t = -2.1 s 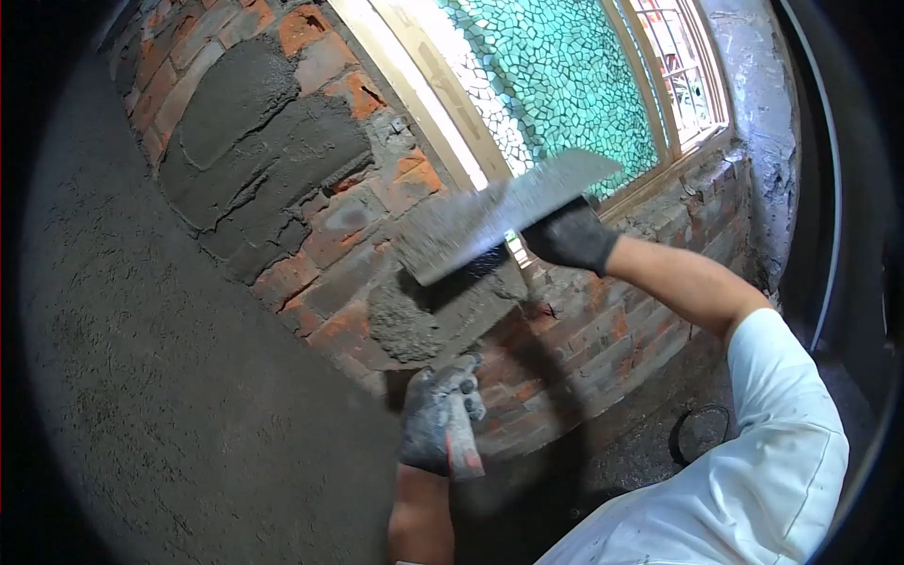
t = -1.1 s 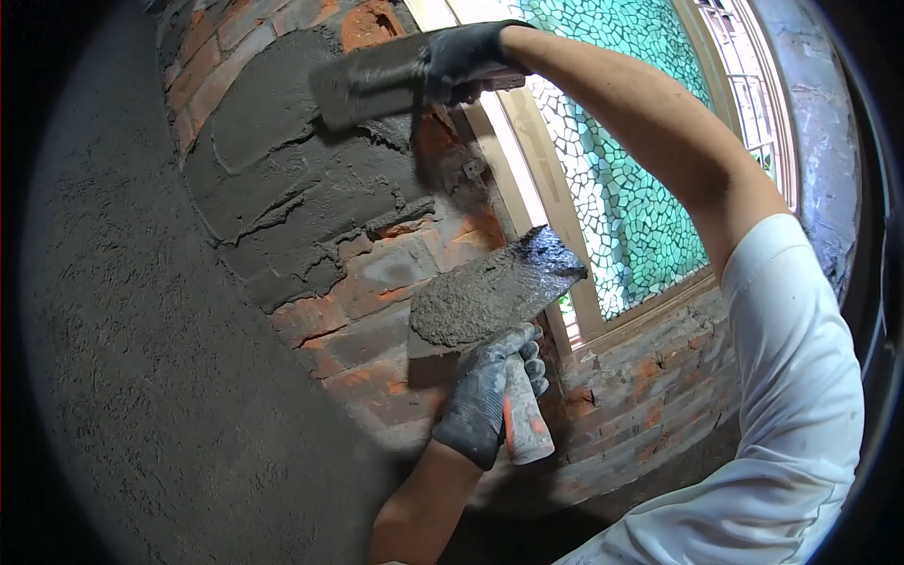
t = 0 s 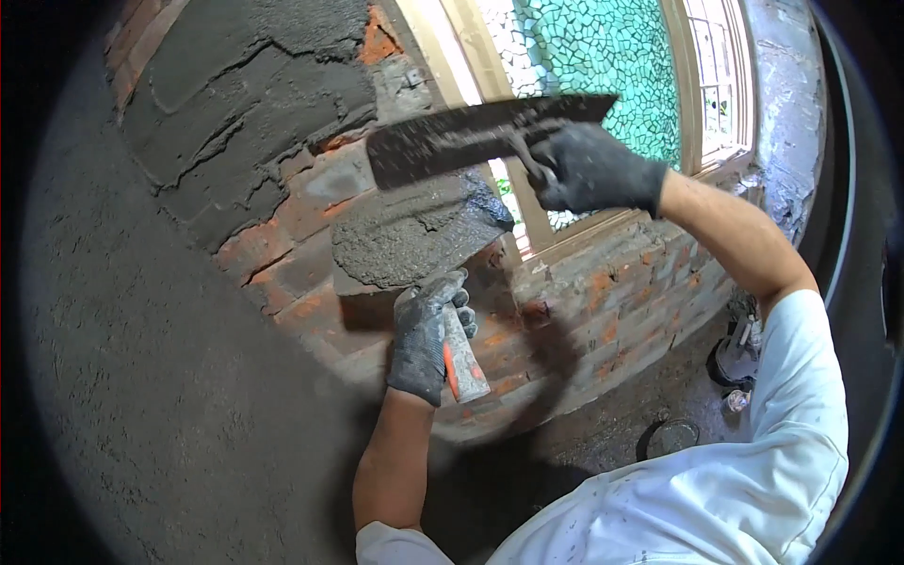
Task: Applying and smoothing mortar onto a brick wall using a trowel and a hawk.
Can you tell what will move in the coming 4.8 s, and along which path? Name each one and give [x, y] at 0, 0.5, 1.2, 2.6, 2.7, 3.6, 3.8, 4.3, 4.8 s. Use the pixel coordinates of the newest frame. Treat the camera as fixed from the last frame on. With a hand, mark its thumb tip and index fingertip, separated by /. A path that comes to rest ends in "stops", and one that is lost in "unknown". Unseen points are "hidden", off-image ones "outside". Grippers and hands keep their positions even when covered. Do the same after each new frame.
steel plastering trowel: [487, 136] [381, 154] [284, 41] [457, 263] [441, 259] [230, 127] [251, 64] [415, 318] [540, 441]
mortar hawk with orange handle: [417, 240] [406, 250] [432, 236] [480, 326] [440, 327] [327, 303] [328, 307] [394, 367] [424, 450]
left hand: [456, 281]/[460, 278] [457, 314]/[453, 308] [478, 253]/[485, 250] [523, 379]/[518, 374] [500, 357]/[496, 355] [364, 354]/[367, 352] [367, 356]/[369, 357] [443, 389]/[438, 394] [419, 488]/[419, 486]
right hand: [545, 184]/[556, 176] [427, 197]/[436, 193] [304, 60]/[311, 52] [503, 297]/[493, 272] [478, 305]/[480, 278] [245, 147]/[257, 141] [257, 81]/[268, 80] [436, 347]/[438, 339] [513, 451]/[530, 461]

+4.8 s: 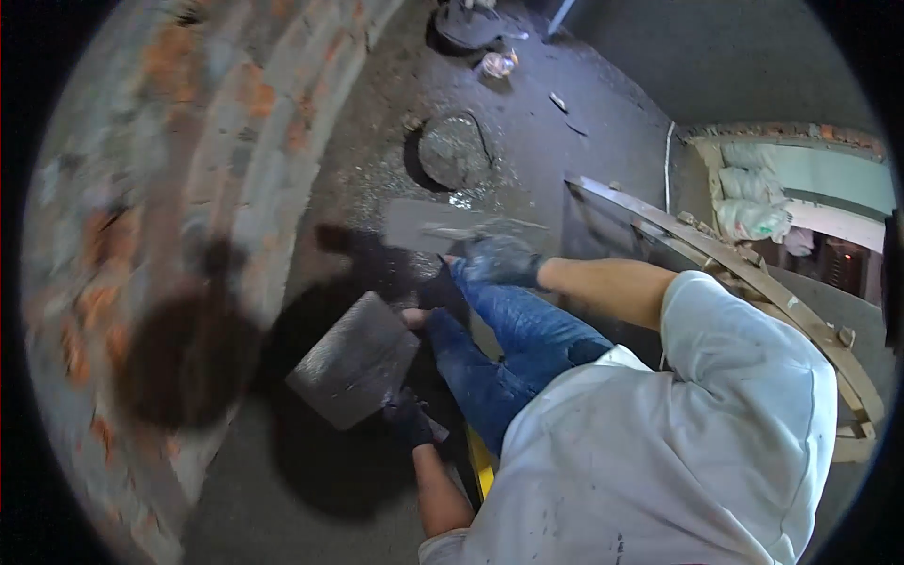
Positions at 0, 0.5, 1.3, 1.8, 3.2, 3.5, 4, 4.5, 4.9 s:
steel plastering trowel: [459, 232] [501, 139] [479, 145] [477, 185] [429, 101] [194, 203] hidden hidden hidden
mortar hawk with orange handle: [353, 362] [438, 252] [445, 220] [438, 221] [462, 296] [394, 483] [271, 563] [265, 551] [262, 548]
left hand: [407, 388]/[401, 386] [434, 295]/[433, 296] [437, 258]/[432, 253] [431, 264]/[428, 262] [547, 288]/[536, 290] [481, 425]/[473, 421] [350, 510]/[341, 504] [348, 502]/[340, 488] [344, 506]/[334, 484]
right hand: [455, 272]/[469, 258] [498, 162]/[496, 155] [473, 168]/[476, 164] [474, 215]/[483, 209] [450, 84]/[420, 58] [268, 183]/[189, 172] unknown

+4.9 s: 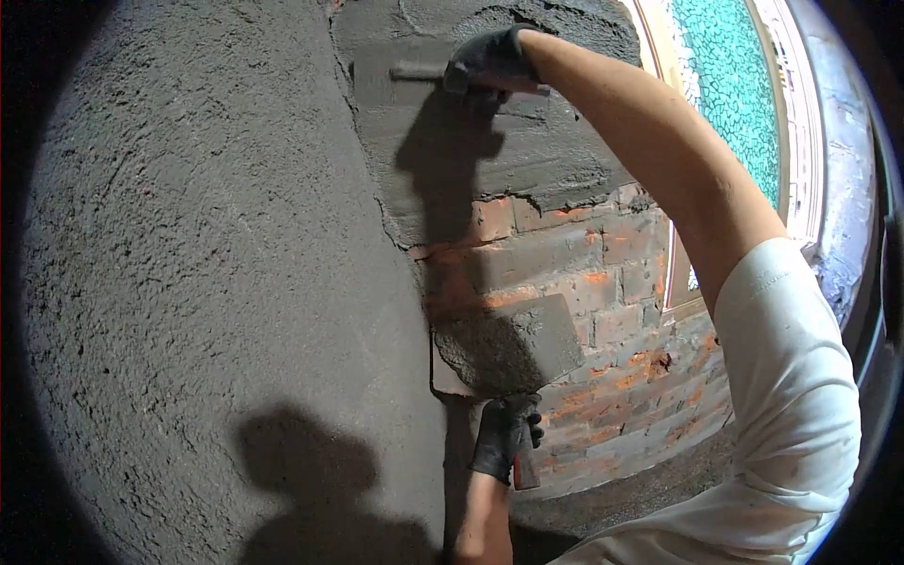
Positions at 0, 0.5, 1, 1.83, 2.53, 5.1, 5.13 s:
steel plastering trowel: [445, 76] [495, 63] [614, 352] [693, 315] [660, 409] [676, 255] [676, 200]
mortar hawk with orange handle: [501, 347] [508, 346] [552, 364] [566, 370] [544, 394] [538, 407] [545, 400]
left hand: [528, 399]/[535, 400] [533, 404]/[528, 406] [590, 411]/[584, 413] [594, 415]/[587, 422] [553, 441]/[560, 447] [548, 446]/[558, 449] [554, 449]/[559, 452]
right hand: [459, 94]/[461, 100] [503, 85]/[502, 93] [644, 385]/[644, 370] [706, 337]/[696, 319] [679, 412]/[664, 395] [686, 325]/[692, 289] [685, 271]/[683, 243]

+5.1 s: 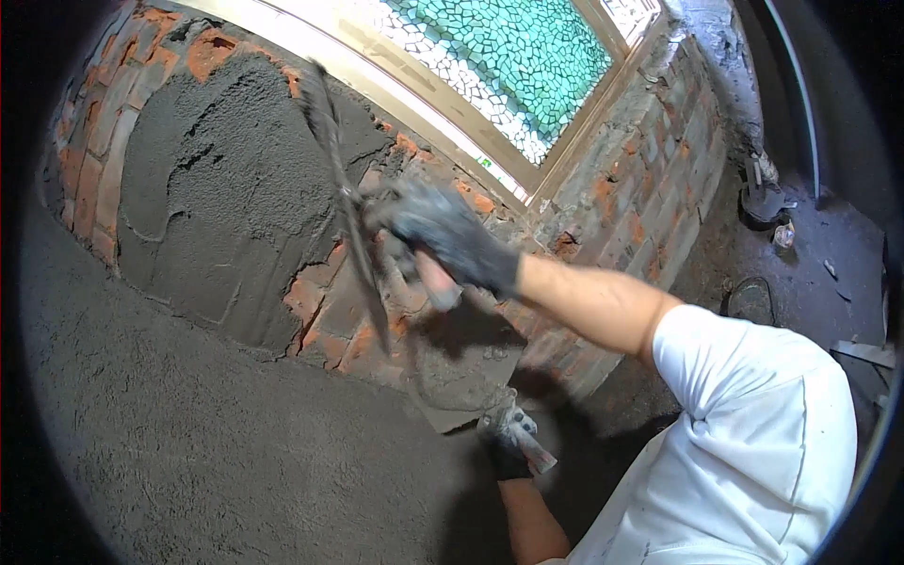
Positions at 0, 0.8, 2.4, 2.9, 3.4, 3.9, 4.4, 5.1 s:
steel plastering trowel: [347, 212] [293, 210] [396, 289] [461, 347] [299, 120] [189, 112] [306, 311] [690, 334]
mortar hawk with orange handle: [463, 367] [462, 349] [451, 350] [406, 303] [455, 348] [431, 378] [452, 328] [560, 386]
left hand: [499, 398]/[508, 396] [512, 375]/[513, 371] [504, 359]/[505, 369] [486, 366]/[481, 359] [518, 380]/[517, 385] [488, 390]/[498, 395] [499, 352]/[500, 356] [592, 412]/[593, 411]
right hand: [411, 252]/[389, 231] [322, 214]/[320, 204] [432, 317]/[434, 311] [500, 355]/[509, 372] [317, 127]/[322, 141] [189, 120]/[202, 116] [330, 295]/[334, 282] [708, 348]/[707, 340]

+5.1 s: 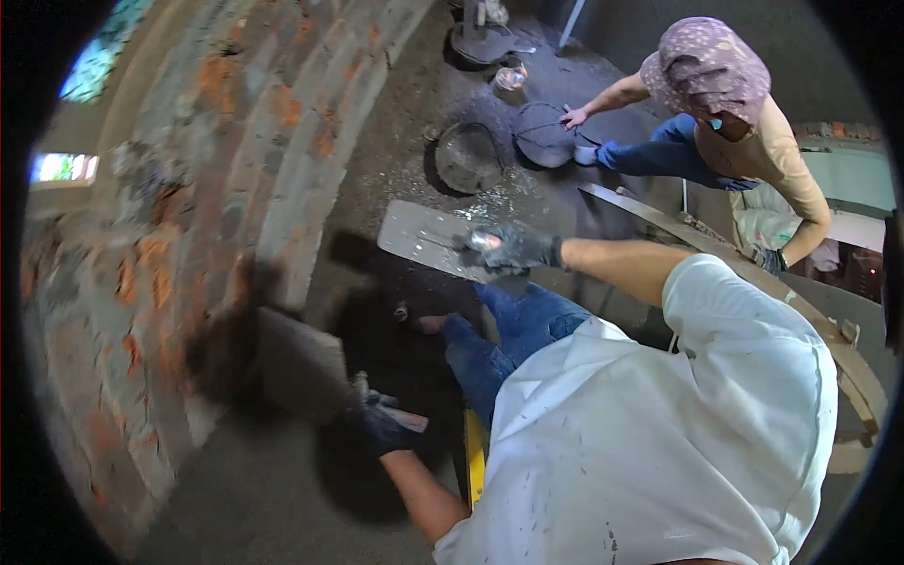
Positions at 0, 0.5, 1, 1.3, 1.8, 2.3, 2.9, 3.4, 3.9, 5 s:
steel plastering trowel: [449, 243] [497, 174] [486, 157] [481, 149] [478, 183] [486, 201] [512, 359] [408, 432] hidden hidden
mortar hawk with orange handle: [302, 367] [433, 268] [458, 228] [456, 223] [458, 213] [417, 215] [268, 358] [235, 476] [245, 449] [206, 472]
left hand: [361, 378]/[358, 372] [434, 298]/[431, 298] [453, 256]/[450, 258] [449, 255]/[447, 257] [441, 250]/[439, 253] [446, 264]/[443, 266] [359, 388]/[353, 389] [353, 474]/[343, 475] [310, 470]/[323, 446] [285, 463]/[288, 458]
right hand: [485, 261]/[474, 243] [504, 189]/[497, 183] [486, 174]/[486, 173] [486, 166]/[486, 167] [483, 201]/[482, 197] [487, 244]/[494, 241] [553, 366]/[536, 360] [422, 431]/[368, 436] unknown

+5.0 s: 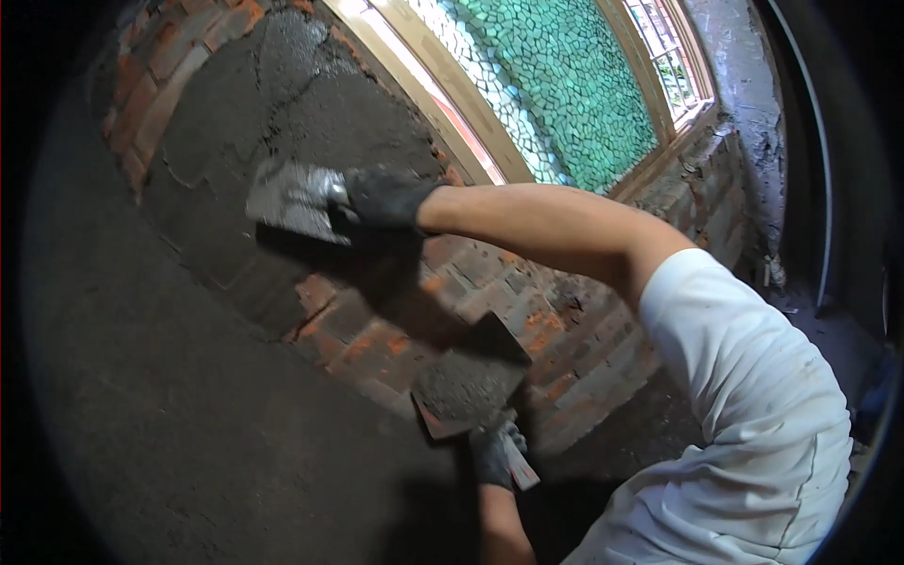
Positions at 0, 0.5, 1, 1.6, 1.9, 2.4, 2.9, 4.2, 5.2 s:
steel plastering trowel: [318, 203] [445, 295] [456, 378] [426, 336] [362, 281] [288, 198] [448, 343] [436, 351] [306, 297]
mortar hawk with orange handle: [469, 379] [485, 383] [446, 378] [417, 362] [468, 366] [460, 367] [452, 388] [454, 409] [446, 391]
left hand: [505, 417]/[506, 420] [521, 417]/[519, 419] [508, 424]/[503, 421] [472, 408]/[471, 413] [506, 407]/[506, 412] [500, 400]/[504, 400] [495, 401]/[494, 407] [464, 453]/[462, 461] [479, 417]/[487, 419]
right hand: [344, 207]/[357, 198] [485, 310]/[490, 293] [512, 399]/[502, 385] [474, 343]/[469, 335] [396, 297]/[394, 289] [319, 209]/[318, 196] [494, 351]/[478, 344] [465, 352]/[445, 345] [329, 308]/[333, 303]

